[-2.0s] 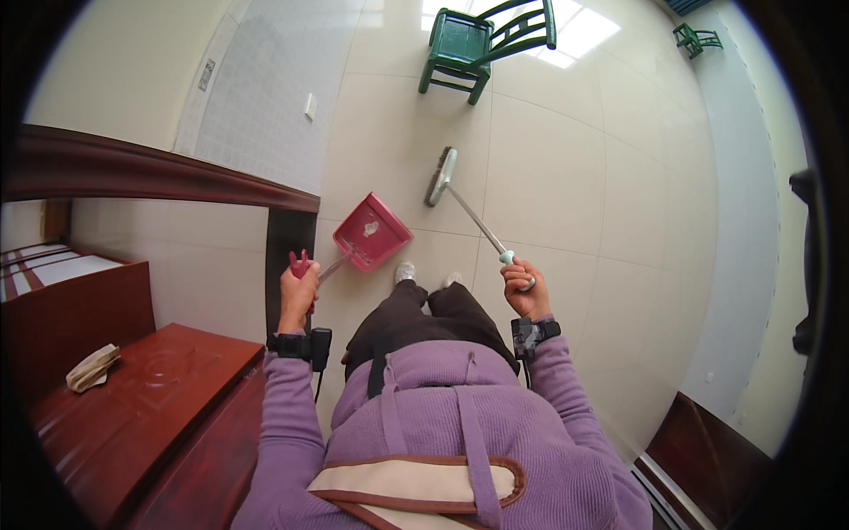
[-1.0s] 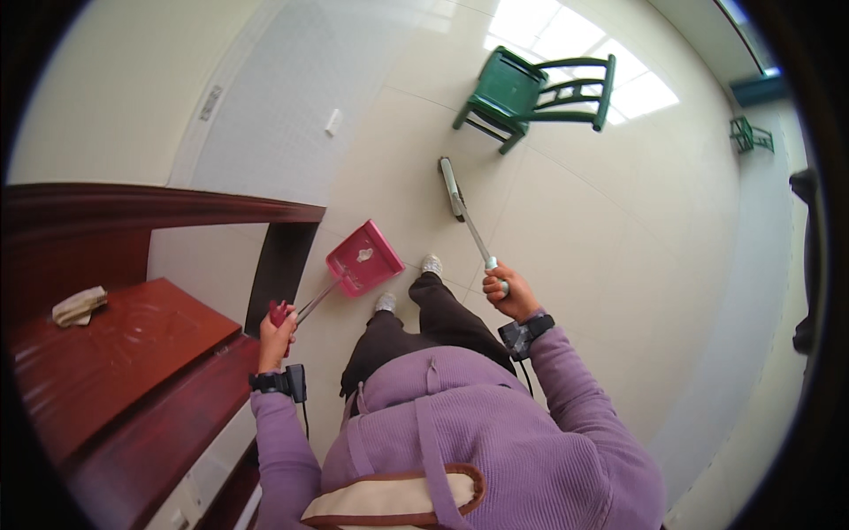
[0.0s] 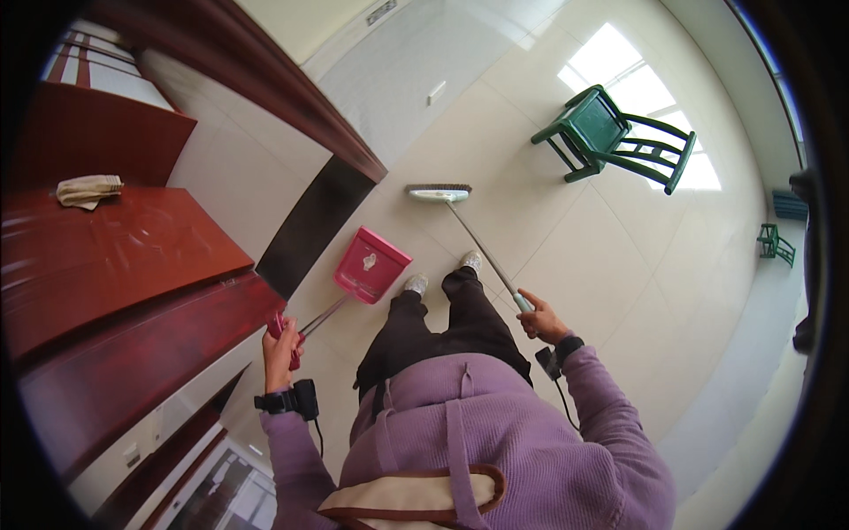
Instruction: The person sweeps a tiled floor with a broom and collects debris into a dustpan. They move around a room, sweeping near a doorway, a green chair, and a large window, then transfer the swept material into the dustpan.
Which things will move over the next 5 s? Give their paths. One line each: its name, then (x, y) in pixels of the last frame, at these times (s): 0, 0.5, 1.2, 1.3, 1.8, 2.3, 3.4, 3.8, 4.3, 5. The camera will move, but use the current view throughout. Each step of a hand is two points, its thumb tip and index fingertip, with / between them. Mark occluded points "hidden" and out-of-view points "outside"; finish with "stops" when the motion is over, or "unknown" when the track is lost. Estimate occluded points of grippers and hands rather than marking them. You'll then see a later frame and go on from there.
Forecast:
pink long-handled dustpan: (369, 268) (359, 279) (356, 270) (360, 269) (363, 266) (409, 291) (683, 335) (714, 323) (745, 273) (764, 203)
pale green broom with metal handle: (446, 199) (417, 192) (475, 191) (498, 186) (410, 253) (450, 287) (614, 411) (595, 404) (626, 378) (731, 280)
left hand: (293, 321)/(293, 322) (291, 303)/(290, 310) (319, 295)/(318, 298) (324, 289)/(323, 292) (342, 274)/(341, 277) (320, 254)/(322, 258) (675, 300)/(669, 297) (716, 285)/(710, 281) (743, 250)/(739, 246) (762, 185)/(759, 184)
right hand: (521, 319)/(519, 292) (480, 290)/(481, 268) (543, 313)/(546, 296) (533, 284)/(534, 270) (480, 347)/(478, 329) (474, 365)/(477, 378) (583, 415)/(583, 417) (582, 400)/(582, 400) (625, 370)/(625, 373) (729, 269)/(729, 274)

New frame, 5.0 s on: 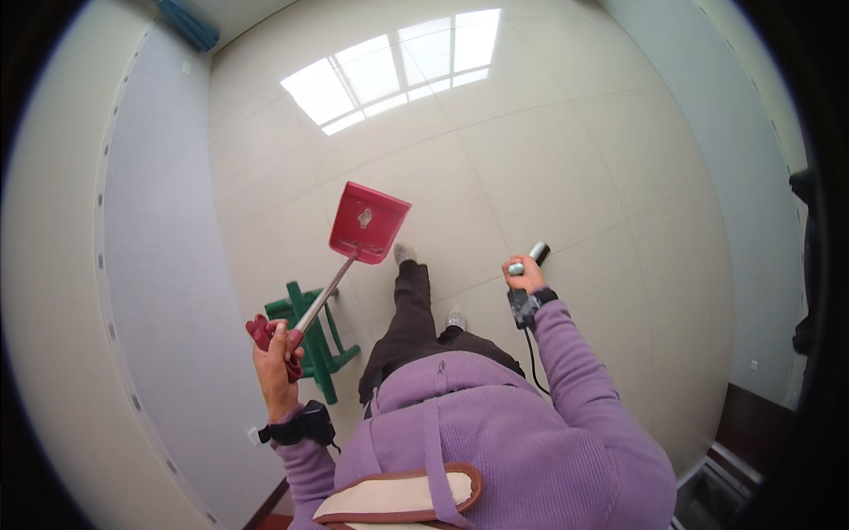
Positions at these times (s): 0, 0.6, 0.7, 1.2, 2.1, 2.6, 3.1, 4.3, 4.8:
pink long-handled dustpan: (366, 225) (252, 157) (253, 164) (262, 127) (262, 188) (290, 211) (284, 212) (268, 235) (269, 243)
pale green broom with metal handle: (532, 258) (311, 87) (311, 94) (400, 120) (372, 79) (385, 132) (343, 125) (301, 157) (259, 182)
left hand: (279, 324)/(282, 323) (189, 222)/(193, 226) (198, 228)/(203, 232) (209, 185)/(213, 190) (222, 250)/(227, 252) (236, 282)/(241, 284) (234, 295)/(240, 297) (242, 293)/(247, 296) (246, 296)/(250, 299)
right hand: (511, 256)/(519, 261) (357, 129)/(363, 130) (362, 146)/(366, 142) (402, 121)/(409, 120) (393, 126)/(395, 120) (395, 173)/(399, 167) (390, 158)/(393, 147) (378, 173)/(374, 162) (330, 173)/(331, 171)

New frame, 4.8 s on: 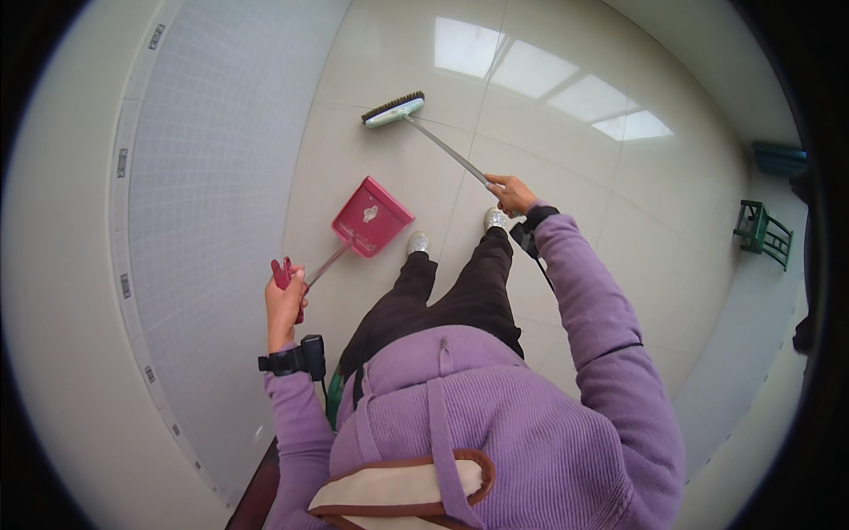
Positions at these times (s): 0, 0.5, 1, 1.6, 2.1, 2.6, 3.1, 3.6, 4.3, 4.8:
pink long-handled dustpan: (370, 219) (348, 230) (356, 250) (375, 236) (365, 237) (335, 369) (361, 410) (333, 431) (292, 430) (293, 426)
pale green broom with metal handle: (402, 115) (440, 180) (473, 189) (435, 209) (382, 216) (398, 217) (373, 378) (318, 347) (304, 314) (298, 352)
left hand: (300, 271)/(300, 271) (312, 264)/(309, 263) (317, 258)/(316, 257) (323, 251)/(322, 250) (316, 252)/(315, 253) (293, 430)/(293, 426) (327, 450)/(327, 447) (309, 468)/(313, 468) (290, 466)/(297, 468) (290, 462)/(295, 461)
right hand: (495, 188)/(492, 180) (554, 287)/(548, 274) (484, 285)/(482, 276) (540, 340)/(528, 324) (507, 321)/(504, 330) (499, 317)/(496, 291) (476, 415)/(468, 411) (450, 411)/(447, 387) (415, 371)/(408, 348) (446, 424)/(445, 404)

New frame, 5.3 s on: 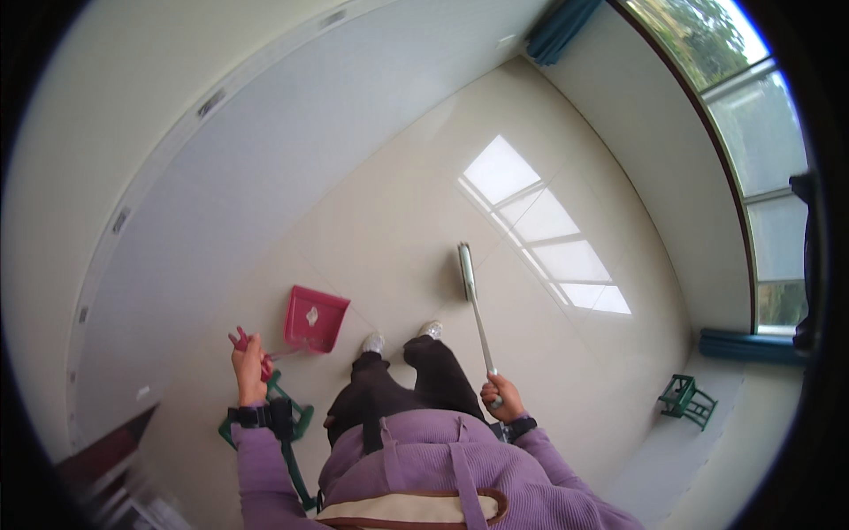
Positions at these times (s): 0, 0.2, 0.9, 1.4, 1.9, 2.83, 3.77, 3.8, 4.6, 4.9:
pink long-handled dustpan: (313, 321) (336, 324) (300, 389) (270, 386) (298, 391) (341, 367) (359, 356) (361, 355) (365, 344) (352, 339)
pale green broom with metal handle: (470, 282) (513, 314) (429, 319) (335, 264) (317, 362) (518, 392) (599, 312) (599, 308) (474, 248) (497, 251)
left hand: (255, 336)/(255, 345) (270, 335)/(269, 343) (231, 419)/(233, 423) (236, 414)/(239, 415) (237, 408)/(238, 413) (245, 403)/(244, 406) (237, 412)/(237, 416) (236, 412)/(237, 416) (240, 413)/(244, 414) (242, 415)/(245, 416)
right hand: (491, 374)/(495, 379) (518, 374)/(520, 380) (456, 420)/(455, 413) (370, 363)/(374, 352) (442, 467)/(439, 449) (476, 418)/(477, 420) (564, 361)/(563, 362) (567, 352)/(566, 353) (517, 373)/(514, 357) (532, 372)/(530, 358)

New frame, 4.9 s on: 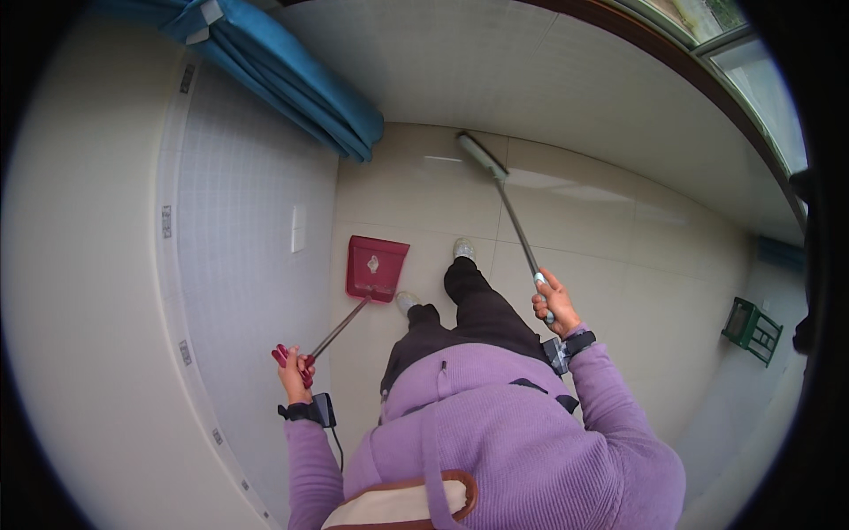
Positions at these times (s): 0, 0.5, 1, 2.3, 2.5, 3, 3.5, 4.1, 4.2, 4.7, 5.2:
pink long-handled dustpan: (374, 269) (366, 272) (348, 282) (325, 303) (321, 309) (325, 307) (329, 353) (315, 342) (312, 356) (307, 363) (315, 323)
pale green broom with metal handle: (491, 167) (548, 180) (397, 177) (337, 175) (338, 192) (338, 229) (322, 256) (298, 271) (303, 279) (373, 225) (380, 185)
left hand: (292, 348)/(296, 348) (292, 343)/(297, 344) (290, 341)/(296, 345) (287, 337)/(293, 340) (286, 336)/(293, 339) (296, 360)/(300, 367) (293, 433)/(301, 430) (278, 436)/(284, 433) (279, 443)/(285, 439) (276, 446)/(283, 442) (282, 355)/(286, 358)
right hand: (540, 283)/(542, 268) (526, 216)/(527, 218) (470, 255)/(472, 235) (441, 231)/(434, 210) (471, 222)/(464, 201) (462, 250)/(448, 229) (426, 233)/(415, 220) (403, 247)/(391, 239) (400, 259)/(389, 251) (527, 202)/(508, 190) (463, 237)/(462, 230)

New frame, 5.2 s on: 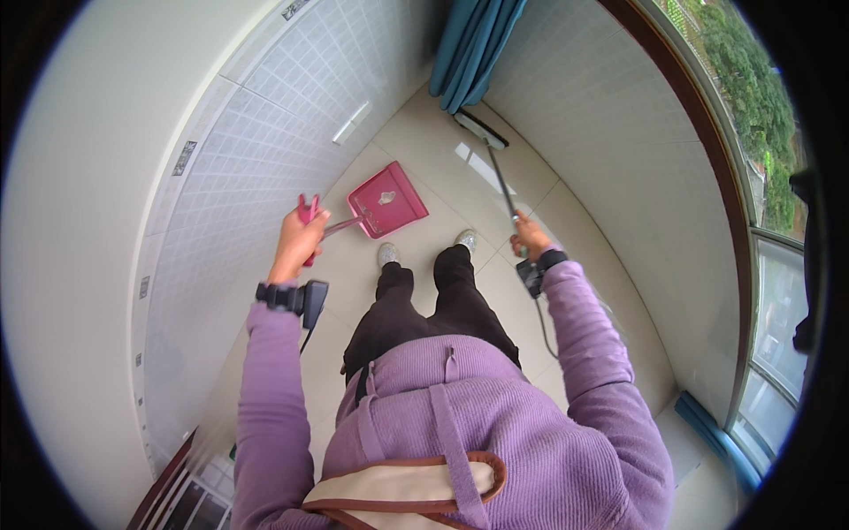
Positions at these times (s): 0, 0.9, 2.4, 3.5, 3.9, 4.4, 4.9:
pink long-handled dustpan: (386, 201) (391, 189) (394, 210) (324, 356) (324, 363) (326, 355) (343, 375)
pale green broom with metal handle: (484, 136) (463, 126) (415, 154) (313, 251) (329, 325) (337, 282) (347, 348)
left hand: (328, 211)/(324, 217) (360, 180)/(356, 186) (311, 262)/(310, 266) (290, 400)/(294, 401) (290, 396)/(294, 397) (304, 407)/(305, 407) (322, 410)/(323, 409)
right hand: (519, 221)/(516, 215) (519, 224)/(518, 215) (538, 253)/(527, 242) (416, 309)/(410, 287) (417, 342)/(411, 329) (453, 338)/(448, 318) (446, 369)/(437, 366)

